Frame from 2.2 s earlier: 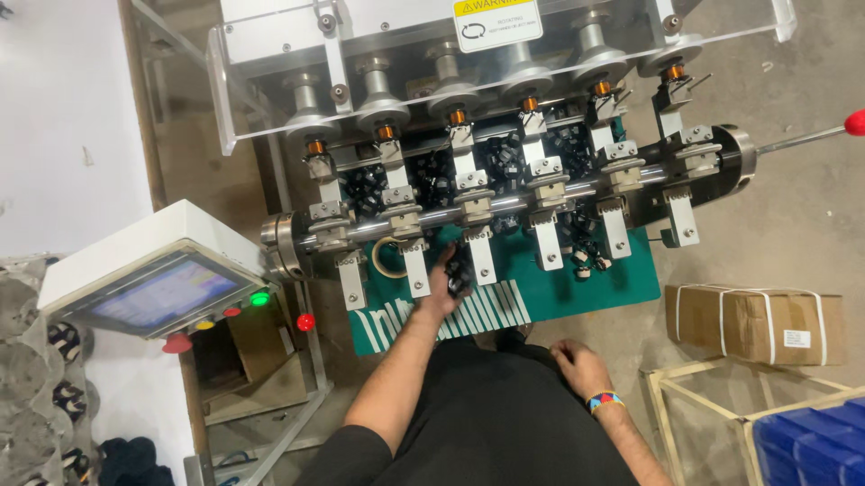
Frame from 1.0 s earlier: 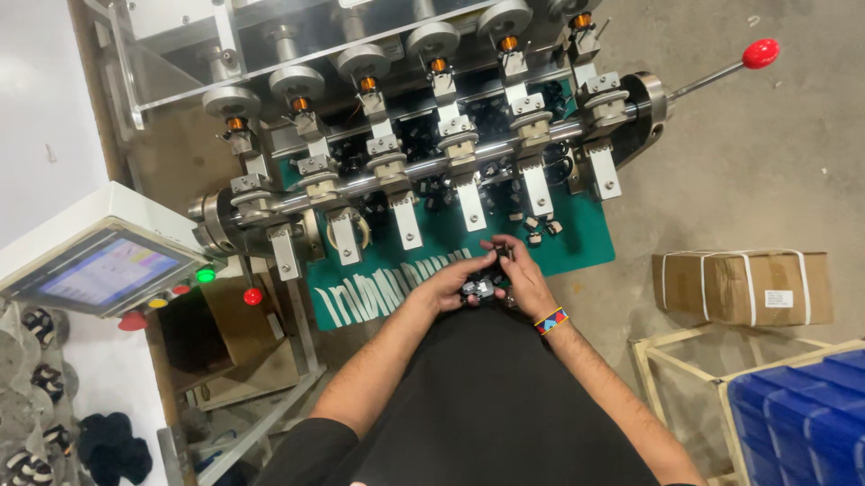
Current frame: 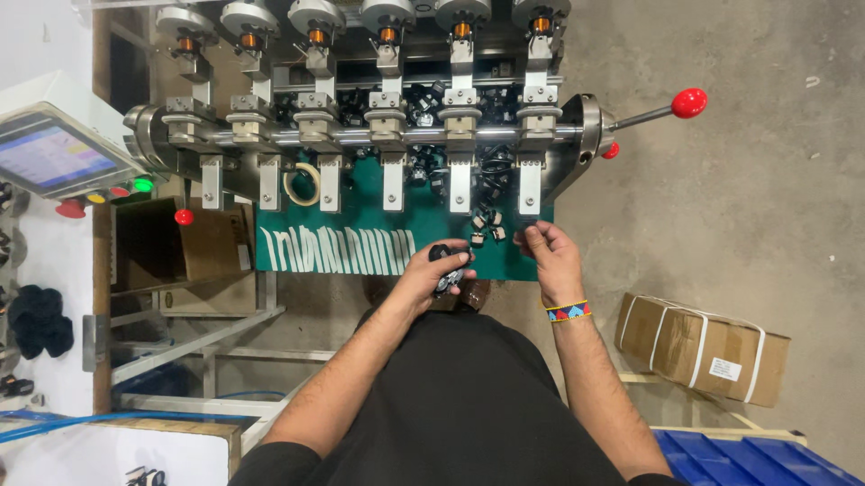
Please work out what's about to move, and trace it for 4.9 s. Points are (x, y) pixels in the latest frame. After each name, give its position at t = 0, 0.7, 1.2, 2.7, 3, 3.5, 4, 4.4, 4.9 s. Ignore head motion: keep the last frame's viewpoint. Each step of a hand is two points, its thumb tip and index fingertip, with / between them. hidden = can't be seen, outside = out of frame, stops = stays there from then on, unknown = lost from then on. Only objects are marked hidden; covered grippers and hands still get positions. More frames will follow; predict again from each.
handful of black plastic bobbins: (447, 269) (451, 268) (431, 268) (336, 253) (333, 253) (315, 267) (299, 262) (292, 255) (282, 250)
black plastic bobbin: hidden hidden hidden (340, 245) (356, 232) (338, 221) stops
black plastic bobbin: hidden hidden hidden hidden hidden (286, 252) (289, 222) (286, 218) (276, 220)
left hand: (462, 258)/(464, 246) (462, 233)/(470, 241) (443, 253)/(433, 245) (355, 255)/(351, 235) (350, 249)/(348, 233) (315, 244)/(336, 242) (300, 261)/(311, 251) (289, 246)/(296, 251) (271, 236)/(289, 247)
right hand: (530, 228)/(524, 225) (523, 232)/(510, 230) (477, 229)/(473, 227) (399, 239)/(394, 238) (383, 236)/(387, 230) (345, 246)/(345, 240) (332, 222)/(337, 226) (335, 218)/(336, 224) (277, 260)/(285, 245)

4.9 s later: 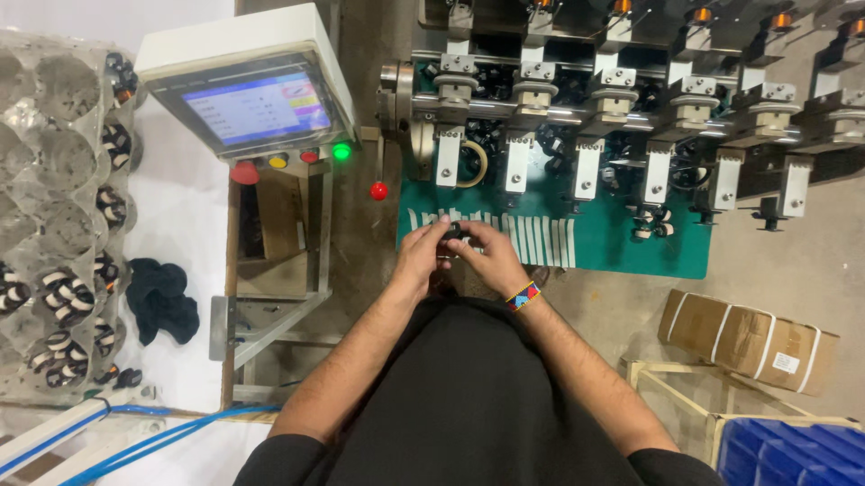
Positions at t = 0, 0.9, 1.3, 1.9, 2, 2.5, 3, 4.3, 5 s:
bunch of tape-wrapped coils: (653, 224) (653, 224) (653, 224) (645, 234) (642, 231) (643, 234) (632, 235) (632, 266) (230, 470)
left hand: (442, 218)/(452, 231) (419, 238)/(427, 250) (563, 278)/(567, 246) (643, 250)/(653, 224) (645, 246)/(654, 219) (639, 250)/(652, 228) (633, 253)/(640, 230) (647, 277)/(631, 259) (242, 450)/(228, 463)
right hand: (454, 245)/(455, 228) (434, 217)/(434, 211) (569, 328)/(572, 323) (617, 378)/(615, 376) (613, 360)/(611, 358) (571, 278)/(574, 265) (555, 254)/(561, 246) (601, 329)/(598, 322) (358, 409)/(342, 413)

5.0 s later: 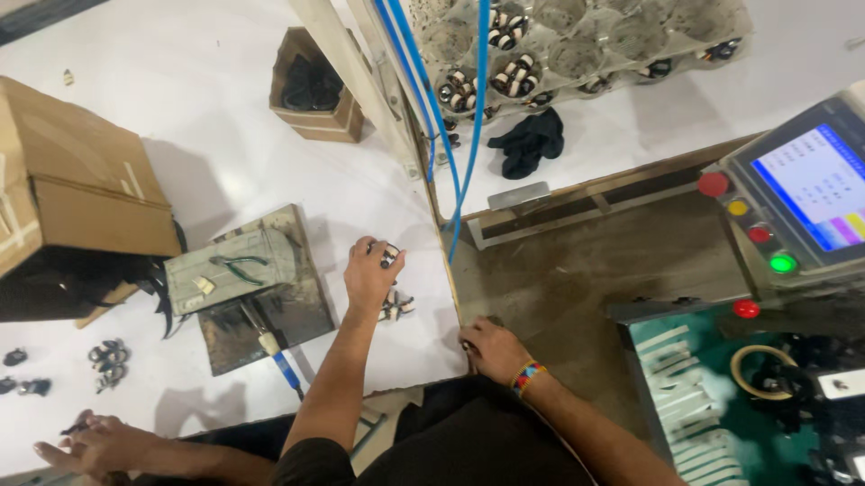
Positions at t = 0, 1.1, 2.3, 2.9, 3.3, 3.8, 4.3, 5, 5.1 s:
dark cloth glove: (530, 142) (548, 142) (692, 408) (682, 317) (596, 219) (531, 130) stops
six-arm rotating shaft with red-knobbed handle: outside outside outside outside outside outside outside (815, 484) (817, 484)
left hand: (401, 258)/(386, 250) (556, 145)/(548, 139) (705, 410)/(708, 403) (666, 323)/(652, 304) (579, 231)/(578, 222) (640, 203)/(633, 188) (718, 270)/(677, 289) (747, 270)/(729, 288) (751, 270)/(735, 282)
right hand: (469, 352)/(462, 339) (565, 436)/(568, 430) (678, 401)/(659, 390) (678, 328)/(679, 318) (682, 391)/(684, 350) outside outside outside outside

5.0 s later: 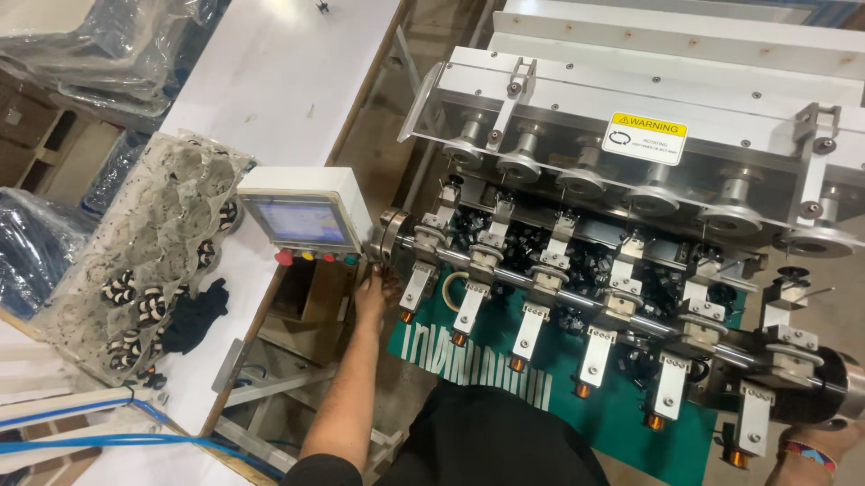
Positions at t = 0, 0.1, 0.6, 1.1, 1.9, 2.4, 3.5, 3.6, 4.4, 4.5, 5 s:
short locking lever with red knob: (373, 281) (374, 282) (373, 292) (372, 300) stops
left hand: (376, 259)/(394, 271) (375, 259)/(392, 265) (361, 250)/(374, 247) (346, 256)/(363, 250) (318, 257)/(335, 258) (320, 263)/(336, 261) (322, 263)/(338, 257) (322, 263)/(338, 257) (326, 259)/(336, 256) (326, 258)/(335, 255) (328, 256)/(338, 249)
right hand: (795, 362)/(810, 351) (798, 360)/(811, 349) (797, 354)/(810, 344) (794, 351)/(806, 343) (795, 364)/(805, 359) (795, 366)/(804, 362) (799, 357)/(806, 359) (801, 358)/(808, 359) (804, 358)/(808, 362) (805, 357)/(810, 362) (811, 349)/(814, 356)

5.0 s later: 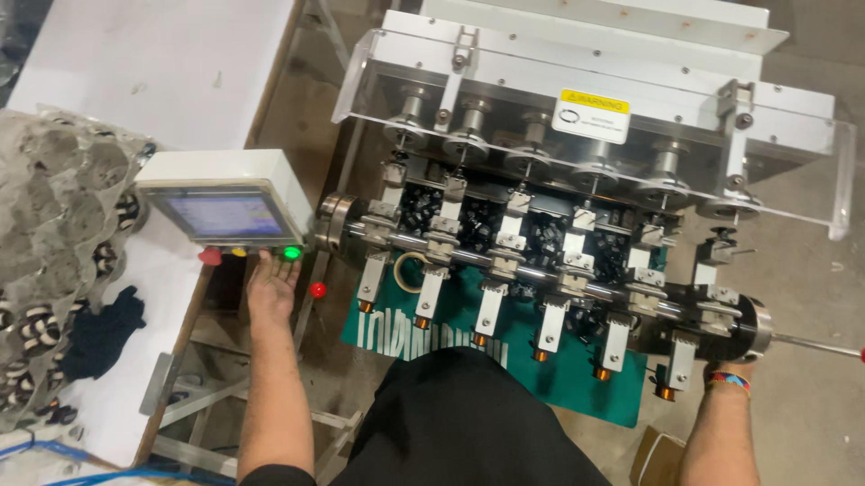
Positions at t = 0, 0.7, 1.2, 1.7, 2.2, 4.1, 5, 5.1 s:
left hand: (261, 247)/(271, 239) (269, 256)/(277, 250) (275, 256)/(282, 252) stops
right hand: (715, 291)/(717, 297) (587, 420)/(601, 417) (523, 412)/(518, 404) (525, 418)/(524, 411) (522, 418)/(523, 408) (521, 414)/(519, 409) (511, 392)/(510, 387) (514, 395)/(513, 388)

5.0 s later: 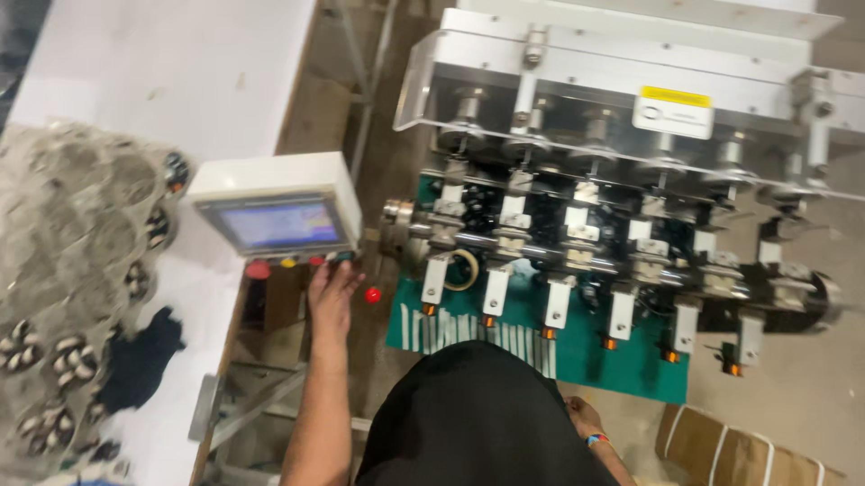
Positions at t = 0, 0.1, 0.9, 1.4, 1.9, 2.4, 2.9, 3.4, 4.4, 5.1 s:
black-handled scissors: hidden hidden hidden hidden hidden hidden (659, 389) outside outside outside
left hand: (343, 264)/(341, 253) (342, 266)/(338, 254) (326, 263)/(329, 252) (316, 266)/(325, 257) (303, 268)/(319, 262) (383, 364)/(379, 385) (515, 402)/(510, 403) (788, 243)/(767, 239) (770, 240)/(769, 236) (791, 260)/(792, 257)
right hand: (555, 386)/(552, 381) (559, 390)/(557, 382) (567, 394)/(566, 392) (566, 395)/(564, 394) (592, 389)/(590, 382) (639, 294)/(644, 278) (671, 397)/(664, 370) outside outside outside

